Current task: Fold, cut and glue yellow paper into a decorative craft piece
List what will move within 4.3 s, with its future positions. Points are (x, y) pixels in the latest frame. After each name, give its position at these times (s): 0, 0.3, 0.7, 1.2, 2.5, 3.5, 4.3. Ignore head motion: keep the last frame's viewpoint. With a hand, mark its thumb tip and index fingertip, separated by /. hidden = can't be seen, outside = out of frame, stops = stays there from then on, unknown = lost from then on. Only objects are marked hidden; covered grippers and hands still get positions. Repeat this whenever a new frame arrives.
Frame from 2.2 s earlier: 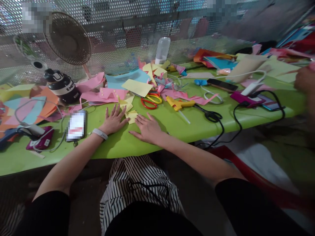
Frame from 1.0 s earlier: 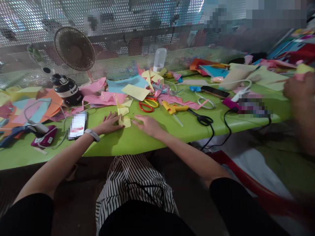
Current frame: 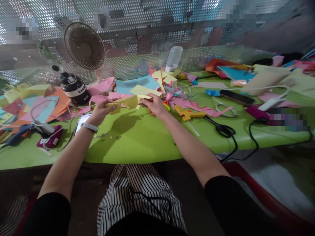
folded yellow paper craft piece: (129, 102) (126, 103) (126, 109) (127, 112) (121, 106) (131, 95) (126, 97)
left hand: (118, 107)/(113, 105) (113, 105)/(112, 96) (112, 111)/(116, 97) (116, 113)/(120, 108) (117, 100)/(122, 107) (117, 104)/(117, 100) (114, 104)/(110, 95)
right hand: (139, 99)/(141, 99) (139, 100)/(142, 99) (145, 96)/(144, 100) (139, 106)/(141, 106) (127, 113)/(126, 111) (142, 98)/(145, 96) (140, 99)/(142, 99)

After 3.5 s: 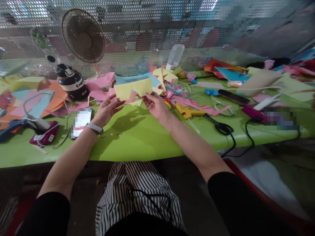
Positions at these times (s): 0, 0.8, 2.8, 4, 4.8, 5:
folded yellow paper craft piece: (133, 90) (128, 92) (127, 106) stops
yellow paper strip: hidden hidden hidden (143, 87) (141, 87) (135, 86)
left hand: (118, 99)/(118, 95) (116, 99)/(110, 89) (118, 99)/(115, 106) (117, 101)/(117, 93) (120, 104)/(120, 98) (123, 107)/(119, 92)
right hand: (144, 94)/(148, 92) (142, 95)/(144, 95) (138, 99)/(145, 108) (147, 94)/(146, 95) (142, 94)/(141, 96) (143, 85)/(145, 88)

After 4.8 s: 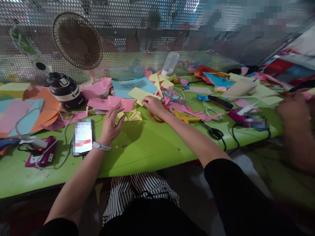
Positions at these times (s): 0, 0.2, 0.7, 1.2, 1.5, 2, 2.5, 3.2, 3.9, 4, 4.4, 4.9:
yellow paper strip: (142, 96) (139, 98) (143, 121) (141, 134) (141, 134) (139, 135) (141, 135) (142, 134) (135, 133) stops
left hand: (125, 117)/(124, 110) (129, 119)/(124, 105) (137, 129)/(144, 127) (140, 139)/(141, 139) (137, 139)/(138, 140) (134, 137)/(132, 139) (135, 137)/(132, 140) (134, 136)/(131, 140) (124, 133)/(122, 133) (128, 135)/(131, 130) (153, 154)/(143, 131) (152, 153)/(143, 130)
right hand: (143, 102)/(142, 104) (148, 98)/(148, 99) (152, 127)/(151, 117) (146, 136)/(145, 137) (146, 136)/(145, 138) (145, 136)/(147, 136) (146, 135)/(148, 136) (147, 134)/(150, 135) (144, 134)/(148, 135) stops

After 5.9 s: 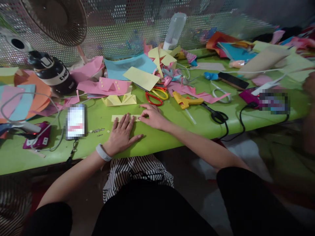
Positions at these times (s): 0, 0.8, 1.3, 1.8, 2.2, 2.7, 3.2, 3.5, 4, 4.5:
left hand: (142, 137)/(136, 117) (137, 137)/(133, 119) (138, 137)/(131, 119) (138, 139)/(128, 120) (135, 137)/(129, 119) (138, 139)/(129, 119) (138, 139)/(129, 118) (138, 139)/(129, 119) (137, 138)/(129, 118) (135, 140)/(131, 120)
right hand: (138, 119)/(142, 122) (131, 137)/(132, 121) (132, 136)/(133, 121) (132, 129)/(131, 116) (126, 134)/(129, 118) (138, 120)/(143, 111) (131, 112)/(137, 113) (132, 117)/(136, 116) (138, 115)/(141, 115) (141, 115)/(145, 115)

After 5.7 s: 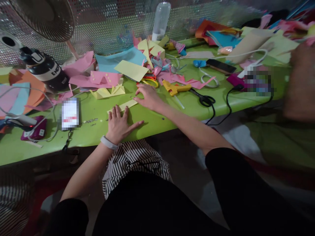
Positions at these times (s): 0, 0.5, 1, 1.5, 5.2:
left hand: (143, 123)/(127, 106) (138, 124)/(123, 108) (120, 124)/(111, 108) (122, 108)/(118, 112) (124, 118)/(121, 105)
right hand: (130, 101)/(131, 98) (128, 119)/(126, 106) (129, 118)/(129, 105) (120, 111)/(128, 109) unknown

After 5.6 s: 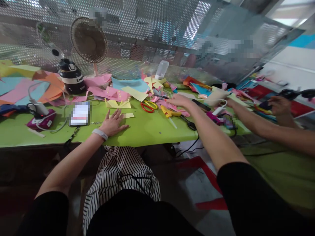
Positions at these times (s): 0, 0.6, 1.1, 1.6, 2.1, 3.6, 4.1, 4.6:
right hand: (157, 108)/(160, 106) (149, 118)/(148, 115) (149, 121)/(147, 117) (148, 121)/(146, 119) (146, 122)/(144, 119) (145, 120)/(143, 118) (144, 121)/(142, 119) (147, 121)/(145, 118)

